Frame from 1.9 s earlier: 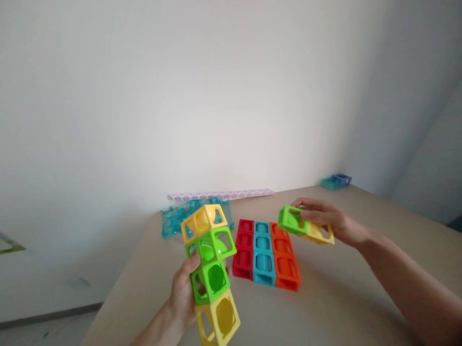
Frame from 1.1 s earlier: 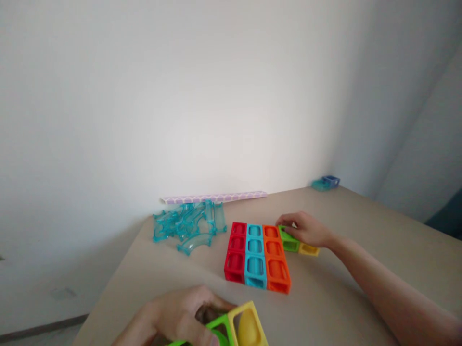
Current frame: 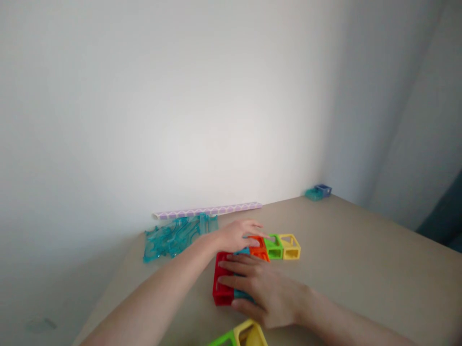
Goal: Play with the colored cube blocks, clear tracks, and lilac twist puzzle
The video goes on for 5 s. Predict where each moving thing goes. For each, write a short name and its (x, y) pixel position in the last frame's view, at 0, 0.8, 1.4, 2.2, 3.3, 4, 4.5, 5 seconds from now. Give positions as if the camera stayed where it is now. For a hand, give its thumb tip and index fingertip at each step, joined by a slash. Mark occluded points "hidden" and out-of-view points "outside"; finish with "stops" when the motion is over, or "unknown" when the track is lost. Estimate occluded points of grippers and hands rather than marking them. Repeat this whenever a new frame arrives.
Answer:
green and yellow cube pair: hidden hidden hidden hidden (220, 295) (235, 267) stops
green and yellow cube pair: (237, 337) (237, 337) (237, 337) outside (180, 300) (209, 318) stops
red, blue and orange cube row: (240, 291) (243, 293) (276, 292) (286, 285) (286, 283) (284, 286) (285, 277) (270, 287)
light blue cube: hidden hidden (267, 257) (273, 253) (275, 256) (275, 256) (278, 253) (277, 252)
red cube: (223, 267) (225, 271) (249, 263) (256, 258) (257, 258) (257, 258) (260, 259) (263, 260)
orange cube: hidden hidden (287, 257) (293, 249) stops
left hand: (258, 244)/(269, 240) (263, 245)/(268, 240) (261, 243)/(266, 238) outside/(254, 322) (171, 303)/(166, 294) (214, 276)/(211, 294) (275, 256)/(281, 250) (274, 249)/(278, 243)
right hand: (234, 309)/(218, 288) (233, 302)/(221, 295) (270, 302)/(248, 287) (287, 293)/(262, 278) (217, 303)/(223, 307) (271, 292)/(263, 267) (279, 285)/(268, 281) (268, 300)/(258, 299)

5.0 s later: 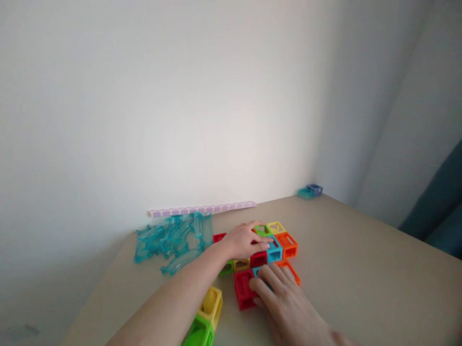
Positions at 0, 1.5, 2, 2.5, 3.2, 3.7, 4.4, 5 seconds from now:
green and yellow cube pair: (205, 318) (202, 318) (254, 312) (311, 306) (285, 277) (290, 283) stops
green and yellow cube pair: hidden hidden hidden (356, 293) (328, 271) (305, 290) (262, 323) (262, 323)
red, blue and orange cube row: (266, 284) (242, 286) (242, 283) (237, 278) (236, 298) (239, 292) stops
clear teal curved track: (180, 261) (180, 261) (180, 261) (180, 261) (180, 261) (180, 261) (191, 252) (181, 258)
left hand: (269, 247)/(273, 240) (269, 279)/(275, 239) (271, 273)/(274, 243) (267, 268)/(274, 244) (264, 274)/(284, 265) (251, 253)/(263, 242) (176, 261)/(200, 249) (177, 292)/(189, 266)
right hand: (264, 296)/(254, 296) outside unknown

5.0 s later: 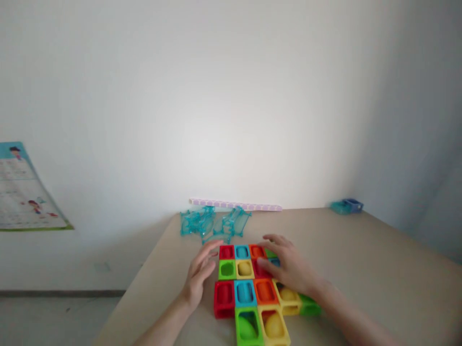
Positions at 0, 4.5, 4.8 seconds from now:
left hand: (215, 258)/(223, 243) outside outside/(212, 344)
right hand: (267, 251)/(262, 241) (281, 235)/(277, 240) (280, 235)/(276, 240)

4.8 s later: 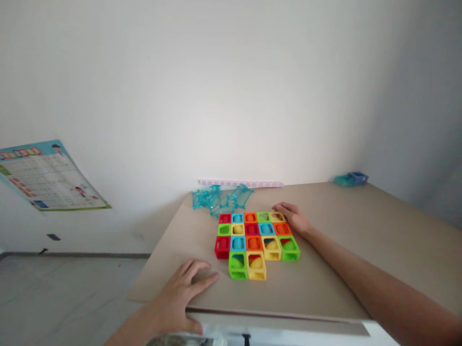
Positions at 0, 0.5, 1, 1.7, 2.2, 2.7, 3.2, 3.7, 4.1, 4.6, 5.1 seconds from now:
right hand: (276, 207)/(273, 212) (269, 203)/(268, 208) (270, 203)/(268, 212) (271, 209)/(268, 211) (269, 210)/(268, 213) (268, 211)/(268, 216) (264, 214)/(265, 221) (264, 220)/(264, 223) stops

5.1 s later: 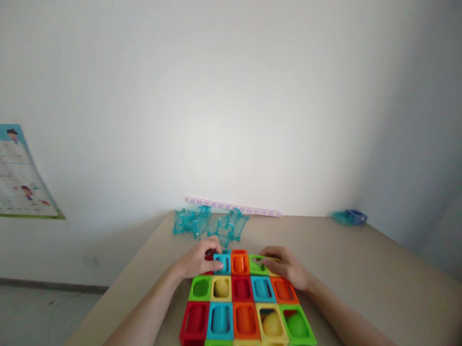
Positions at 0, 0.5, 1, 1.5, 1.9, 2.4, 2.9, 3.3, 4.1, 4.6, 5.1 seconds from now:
green and yellow cube pair: (263, 265) (260, 268) (260, 268) (260, 268) (261, 267) (244, 266) stops
light blue cube: (222, 262) (223, 263) (223, 261) (229, 243) (227, 245) (228, 251) (229, 252) (233, 258) stops
light blue cube: (263, 289) (263, 289) (263, 289) (263, 289) (263, 289) (263, 289) (257, 289) (257, 289) (255, 287) (257, 285) (245, 253)
left hand: (225, 267)/(219, 262) (225, 266)/(222, 268) (224, 263)/(221, 266) (224, 240)/(228, 244) (224, 240)/(229, 245) (229, 245)/(232, 251) (231, 251)/(230, 256) (236, 267)/(232, 264) (234, 270)/(234, 263) (235, 272)/(234, 262) (235, 274)/(234, 247)
right hand: (261, 259)/(259, 265) (261, 267)/(247, 250) (256, 278)/(241, 265) (255, 271)/(244, 260) (272, 254)/(267, 255) (262, 275)/(263, 274) (259, 282)/(257, 274) (257, 277)/(255, 272) (246, 291)/(242, 280) (253, 276)/(253, 276) (253, 258)/(248, 252)

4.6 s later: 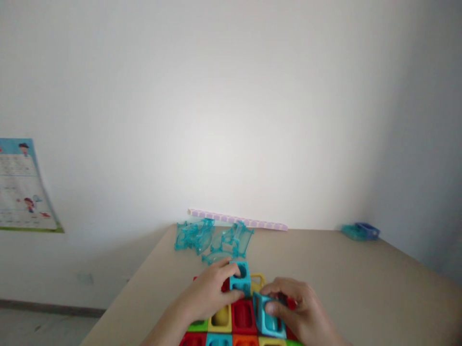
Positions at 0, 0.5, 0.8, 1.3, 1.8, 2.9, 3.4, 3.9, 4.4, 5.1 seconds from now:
red, blue and orange cube row: (219, 340) (219, 340) (219, 340) (219, 340) (219, 340) (219, 340) (219, 340) (219, 340) outside outside
light blue cube: (240, 278) (238, 279) (242, 292) stops
light blue cube: (270, 316) (256, 277) (245, 270) (241, 266) stops
left hand: (242, 297)/(241, 284) (243, 299)/(240, 266) (246, 294)/(244, 271) (241, 286)/(243, 268) (240, 290)/(235, 270) (243, 288)/(239, 266) stops
right hand: (264, 302)/(263, 302) (263, 281)/(257, 274) (254, 284)/(242, 262) (252, 282)/(248, 254) (251, 283)/(246, 256) (248, 337)/(238, 322) outside outside outside outside

